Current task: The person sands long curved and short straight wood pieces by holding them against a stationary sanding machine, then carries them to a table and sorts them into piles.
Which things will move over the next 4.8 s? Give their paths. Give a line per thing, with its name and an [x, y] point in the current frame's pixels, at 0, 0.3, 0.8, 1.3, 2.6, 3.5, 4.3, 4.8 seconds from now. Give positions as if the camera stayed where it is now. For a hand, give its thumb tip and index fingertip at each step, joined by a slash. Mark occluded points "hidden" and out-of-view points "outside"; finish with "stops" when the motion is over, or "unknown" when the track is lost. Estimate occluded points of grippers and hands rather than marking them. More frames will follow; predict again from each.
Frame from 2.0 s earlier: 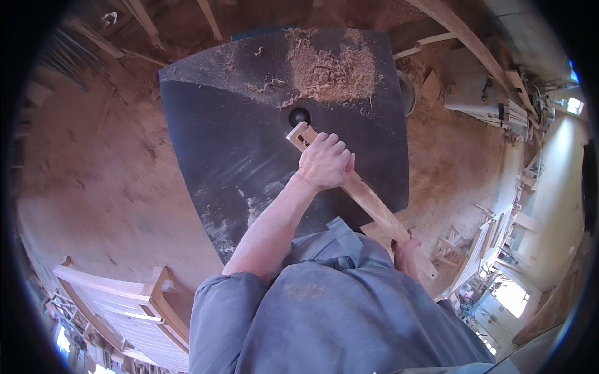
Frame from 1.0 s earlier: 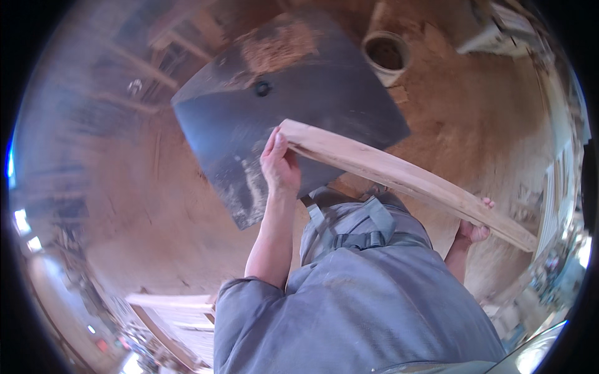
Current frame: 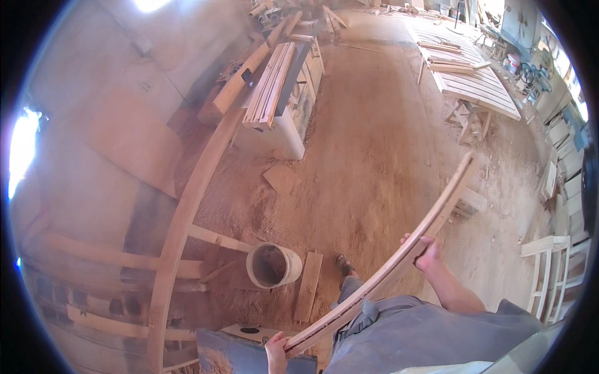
long grooved wooden rail: [393, 266] [360, 210] [307, 132] [298, 87] [282, 91] stops
short grooved wood piece with tenons: hidden hidden [303, 37] [303, 37] [303, 37] [313, 26] [308, 19] [307, 20]
left hand: [283, 341]/[285, 334] [304, 307]/[306, 305] [306, 203]/[290, 206] [298, 114]/[287, 117] [286, 85]/[276, 79] [294, 39]/[287, 36] [299, 25]/[296, 28] [305, 23]/[305, 28]
right hand: [424, 239]/[413, 234] [363, 191]/[359, 192] [304, 129]/[305, 129] [296, 88]/[299, 85] [302, 53]/[301, 51] [324, 31]/[320, 34] [315, 23]/[313, 25] [312, 24]/[312, 26]

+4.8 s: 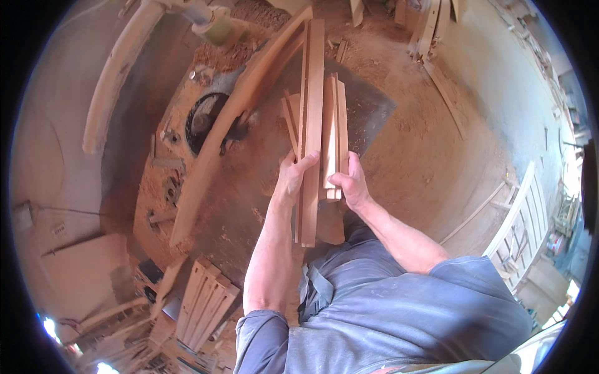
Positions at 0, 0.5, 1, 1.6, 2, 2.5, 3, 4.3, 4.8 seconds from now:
short grooved wood piece with tenons: [335, 137] [355, 184] [262, 308] [225, 369] outside [180, 357] [160, 334] [180, 359] [189, 364]
medium-length grooved wooden rail: [311, 131] [325, 214] [261, 341] [229, 373] outside [187, 359] [168, 337] [162, 335] [162, 335]
bunch of short wood pieces: [292, 126] [308, 203] [244, 345] outside outside [184, 361] [163, 338] stops
left hand: [316, 155]/[312, 148] [344, 237]/[311, 220] [290, 342]/[257, 342] [255, 373]/outside outside [195, 364]/[191, 359] [172, 343]/[171, 338] [205, 364]/[199, 359] outside
right hand: [335, 177]/[338, 156] [360, 211]/[350, 208] [291, 315]/[275, 305] [251, 368]/[244, 364] outside/[225, 371] [192, 359]/[192, 355] [171, 338]/[172, 336] [193, 363]/[190, 358] [202, 368]/[196, 361]

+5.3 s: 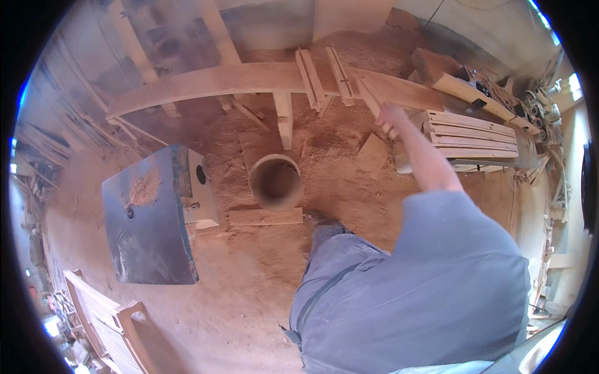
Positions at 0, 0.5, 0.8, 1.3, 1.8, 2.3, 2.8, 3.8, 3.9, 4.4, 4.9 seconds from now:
short grooved wood piece with tenons: [376, 108] [340, 161] [254, 219] [196, 299] [158, 272] [143, 238] [146, 235] [140, 228] [138, 226] [128, 223] [125, 232]
left hand: [280, 336]/[273, 336] [243, 285]/[231, 276] [257, 275]/[235, 254] [202, 325]/[191, 314] [141, 284]/[139, 281] [131, 246]/[127, 245] [139, 231]/[138, 234] [132, 225]/[130, 227] [129, 224]/[128, 226] [116, 224]/[116, 226] [115, 234]/[113, 235]
right hand: [378, 120]/[380, 111] [328, 197]/[324, 183] [250, 272]/[240, 256] [195, 263]/[191, 248] [176, 251]/[174, 240] [163, 249]/[151, 240] [162, 249]/[153, 239] [150, 241]/[146, 235] [147, 238]/[143, 232] [131, 230]/[128, 226] [129, 238]/[125, 234]

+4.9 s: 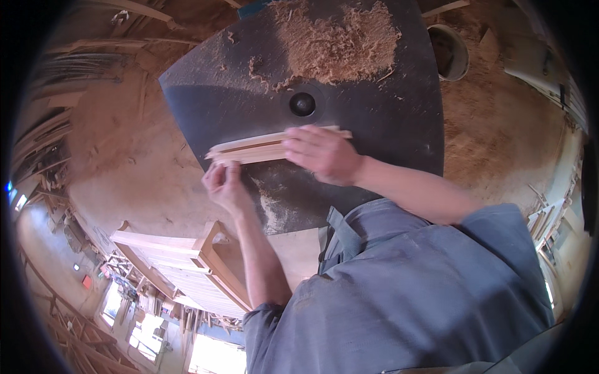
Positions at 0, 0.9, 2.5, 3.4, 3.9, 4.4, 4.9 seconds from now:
short grooved wood piece with tenons: [273, 147] [349, 142] [231, 138] [313, 166] [317, 169] [327, 170] [343, 155]
left hand: [233, 161]/[228, 164] [323, 140]/[311, 143] [189, 159]/[182, 157] [261, 171]/[253, 165] [261, 182]/[243, 170] [266, 175]/[248, 163] [293, 154]/[276, 150]
right hand: [307, 158]/[293, 152] [403, 165]/[397, 147] [266, 137]/[247, 128] [372, 171]/[359, 156] [380, 175]/[365, 157] [386, 182]/[380, 164] [393, 167]/[390, 152]

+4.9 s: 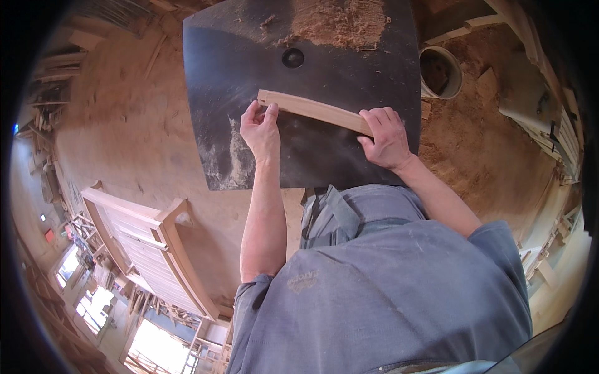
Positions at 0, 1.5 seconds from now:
short grooved wood piece with tenons: [320, 112] [303, 79]
left hand: [274, 104]/[260, 101] [258, 68]/[252, 65]
right hand: [366, 134]/[365, 114] [347, 110]/[343, 81]

